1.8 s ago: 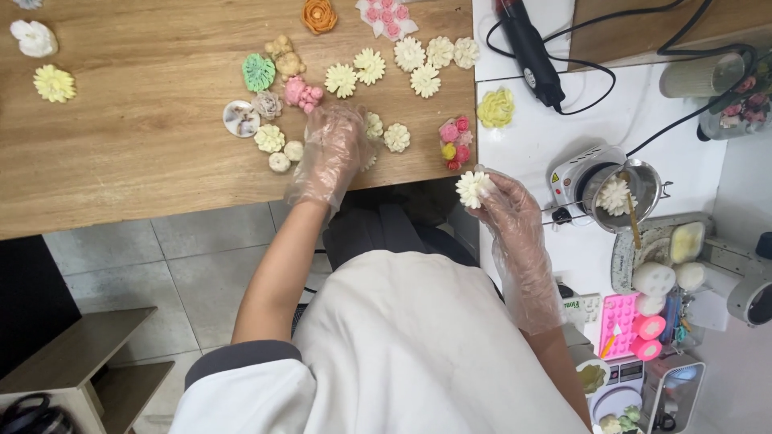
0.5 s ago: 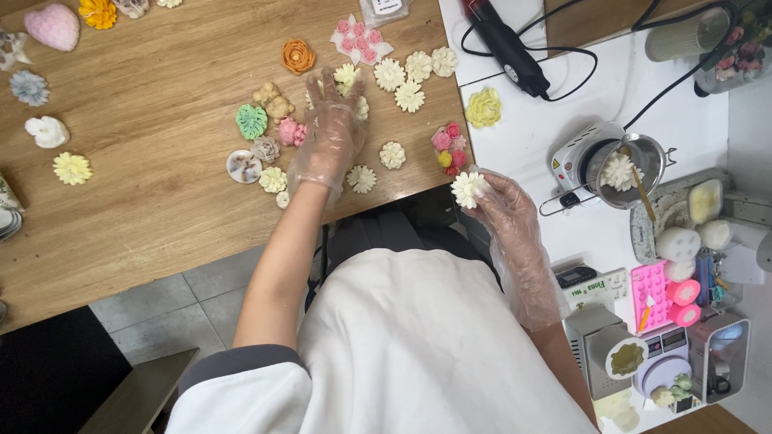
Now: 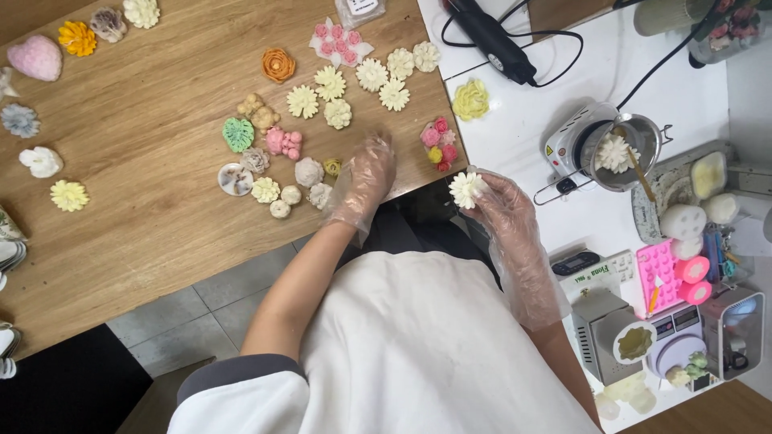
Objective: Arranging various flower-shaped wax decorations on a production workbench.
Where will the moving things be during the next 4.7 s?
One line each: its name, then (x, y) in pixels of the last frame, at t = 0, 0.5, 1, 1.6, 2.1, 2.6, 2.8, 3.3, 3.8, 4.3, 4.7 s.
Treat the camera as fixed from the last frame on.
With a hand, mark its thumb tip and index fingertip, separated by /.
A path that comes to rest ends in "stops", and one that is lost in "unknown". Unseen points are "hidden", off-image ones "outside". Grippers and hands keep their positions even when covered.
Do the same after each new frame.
white wax chrysanthemum: (466, 189) (479, 201) (462, 186) (424, 170) (416, 116) (415, 111) (466, 117) (595, 153) (604, 153) stops
cream round wax blossom: (380, 141) (418, 84) stops
left hand: (395, 160)/(382, 127) (418, 102)/(427, 77) (381, 109)/(402, 85) (384, 192)/(383, 185) (362, 223)/(359, 213) (357, 225)/(356, 213) (371, 220)/(370, 207) (428, 213)/(426, 200) (374, 229)/(366, 222) (301, 242)/(296, 236) (292, 233)/(289, 231)
right hand: (479, 191)/(477, 174) (500, 203)/(498, 185) (494, 186)/(487, 171) (439, 181)/(435, 161) (415, 128)/(419, 112) (412, 116)/(417, 105) (490, 126)/(495, 110) (653, 148)/(659, 142) (522, 153)/(527, 136) (335, 207)/(344, 169) (334, 205)/(346, 173)

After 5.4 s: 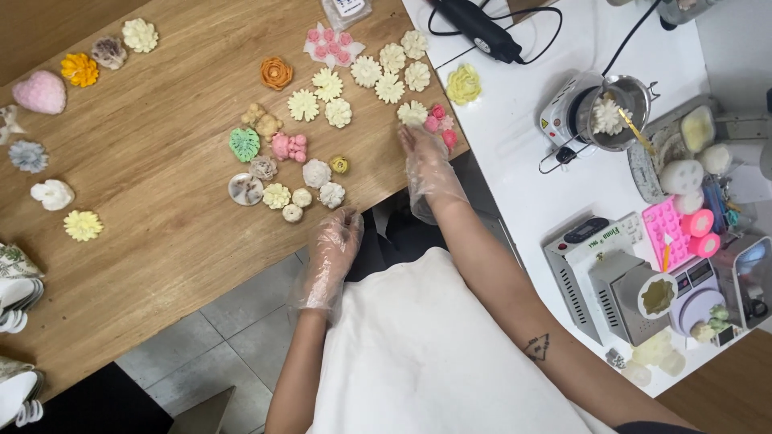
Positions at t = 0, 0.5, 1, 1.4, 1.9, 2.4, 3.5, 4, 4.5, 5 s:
pale yellow wax blossom: (276, 195) (276, 195) (276, 195) (276, 195) (276, 195) (276, 195) (313, 120) (321, 133) stops
left hand: (358, 218)/(354, 212) (376, 218)/(371, 210) (401, 211)/(397, 203) (407, 221)/(401, 211) (340, 244)/(336, 242) (259, 224)/(219, 219) (291, 139)/(289, 118) (323, 138)/(303, 103) (299, 117)/(293, 101) (256, 162)/(256, 161)
right hand: (411, 124)/(408, 121) (413, 131)/(416, 126) (419, 157)/(464, 121) (434, 154)/(462, 121) (354, 161)/(366, 127) (316, 154)/(327, 121) (334, 133)/(299, 81) (344, 127)/(299, 88) (339, 112)/(313, 87) (334, 146)/(323, 121)

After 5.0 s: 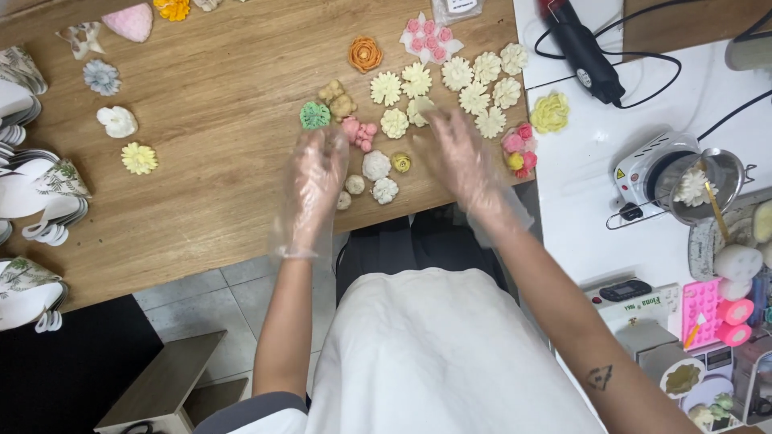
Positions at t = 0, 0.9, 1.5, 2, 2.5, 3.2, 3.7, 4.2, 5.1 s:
small cream wax bud: (343, 200) (341, 193) (412, 211) (434, 207) (453, 195) (454, 178) stops
small cream wax bud: (355, 184) (360, 183) (468, 209) (476, 203) (473, 181) (471, 170) stops
left hand: (344, 139)/(341, 136) (352, 201)/(335, 188) (392, 204)/(428, 206) (439, 221)/(430, 196) (461, 203)/(451, 187) (456, 190)/(438, 172) (438, 212)/(425, 203) (362, 188)/(341, 187) (375, 197)/(343, 167)
right hand: (419, 141)/(416, 112) (366, 192)/(360, 173) (480, 223)/(456, 199) (476, 224)/(481, 196) (473, 196)/(480, 175) (474, 192)/(487, 164) (477, 220)/(492, 181) (510, 162)/(527, 129) (422, 162)/(428, 138)

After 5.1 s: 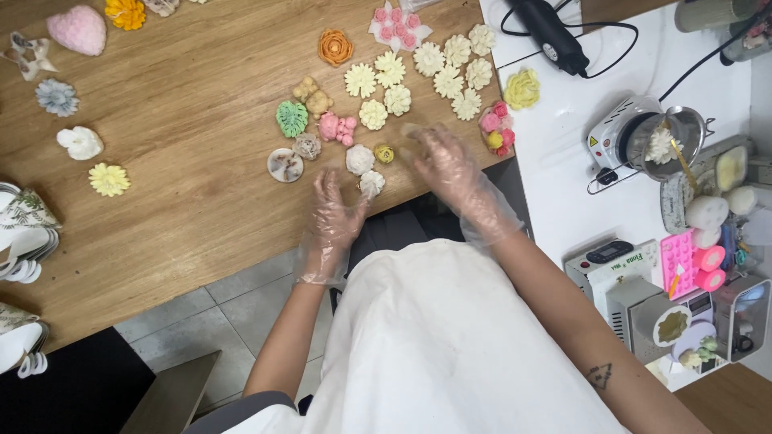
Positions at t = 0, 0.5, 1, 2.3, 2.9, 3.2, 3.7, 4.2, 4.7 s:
small mustard yellow wax rosebud: (384, 153) (383, 159) (432, 124) (438, 132) (424, 137) stops
pink wax teddy bear: (337, 128) (337, 128) (337, 128) (337, 128) (337, 128) (337, 128) (334, 135) (337, 142) (349, 161)
round marbled wax disc: (285, 165) (285, 165) (285, 165) (285, 165) (285, 165) (285, 165) (290, 172) (290, 174) (292, 182)
white wax rose: (359, 159) (360, 164) (375, 167) (398, 158) stops
small white ruffled wax flower: (372, 183) (373, 188) (387, 188) (425, 184) (412, 184) (403, 186) stops
left hand: (367, 196)/(331, 171) (386, 200)/(359, 153) (399, 200)/(376, 152) (426, 197)/(395, 178) (413, 195)/(374, 168) (339, 167)/(303, 149) (313, 187)/(270, 159) (306, 186)/(273, 161) (324, 164)/(299, 135)
right hand: (411, 155)/(415, 131) (378, 173)/(375, 146) (421, 145)/(427, 117) (440, 145)/(442, 123) (444, 160)/(444, 119) (443, 166)/(458, 128) (343, 167)/(334, 134) (353, 154)/(339, 136) (348, 167)/(345, 143)

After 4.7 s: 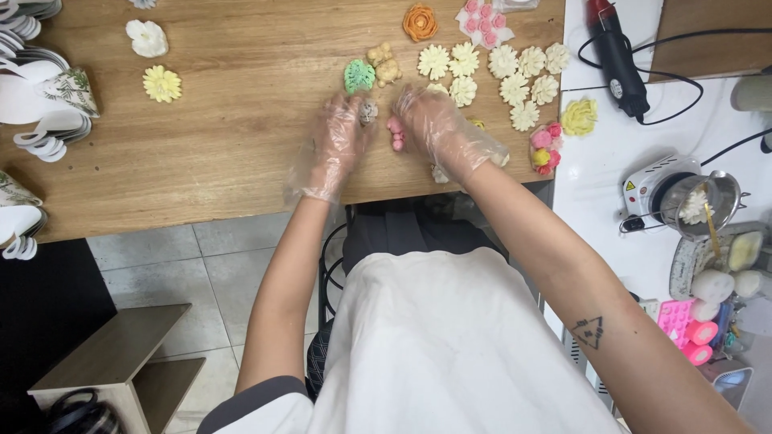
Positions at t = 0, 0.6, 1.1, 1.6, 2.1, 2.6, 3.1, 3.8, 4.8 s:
pink wax teddy bear: (398, 133) (409, 152) (410, 159) stops
grey marbled wax flower: (367, 112) (393, 157) (387, 163) stops
green wax leaf: (358, 76) (358, 76) (358, 76) (358, 76) (358, 76) (359, 87) (349, 97) (361, 107) (386, 125)
tan wax teddy bear: (384, 64) (384, 64) (384, 64) (384, 64) (384, 64) (378, 74) (378, 92) (388, 107) (410, 122)
left hand: (376, 127)/(361, 92) (379, 167)/(385, 145) (373, 188)/(343, 163) (390, 178)/(381, 153) (363, 146)/(352, 124) (369, 99)/(350, 64) (368, 110)/(338, 82) (374, 126)/(350, 89) (368, 140)/(373, 110)
right hand: (402, 135)/(405, 111) (410, 162)/(421, 139) (403, 174)/(415, 152) (406, 172)/(417, 144) (388, 62)/(396, 40) (394, 74)/(368, 43) (409, 89)/(377, 77) (409, 101)/(381, 76) (418, 57)/(405, 12)

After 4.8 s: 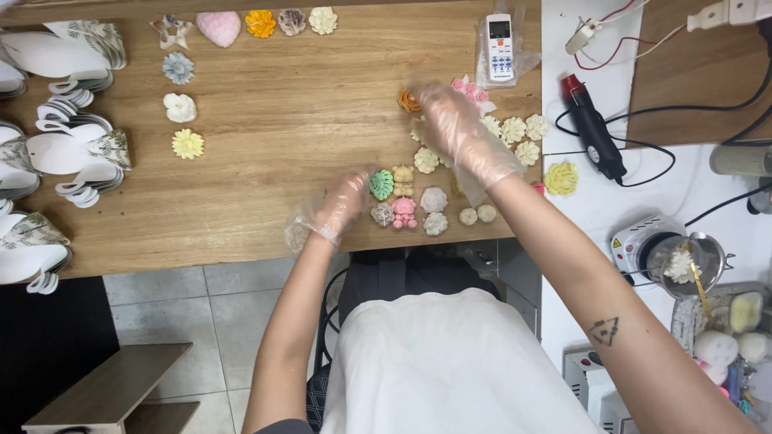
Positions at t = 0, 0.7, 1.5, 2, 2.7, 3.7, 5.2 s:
small mustard yellow wax rosebud: hidden hidden (477, 185) (446, 160) (421, 148) stops
orange wax rose: (409, 100) (369, 156) (391, 151) stops
large yellow wax peony: (561, 178) (561, 178) (561, 178) (561, 178) (561, 178) (560, 169) (574, 206)
round marbled wax disc: (344, 201) (344, 201) (348, 199) (350, 197) (363, 201) (368, 192) (368, 192)
left hand: (369, 196)/(374, 170) (320, 216)/(313, 190) (394, 196)/(388, 174) (347, 200)/(352, 194) (370, 213)/(363, 195) (425, 258)/(411, 233) (477, 201)/(485, 179)
right hand: (413, 129)/(403, 93) (382, 149)/(363, 142) (471, 196)/(481, 171) (443, 170)/(453, 147) (510, 163)/(520, 146) (563, 187)/(575, 157) (562, 221)/(595, 205)

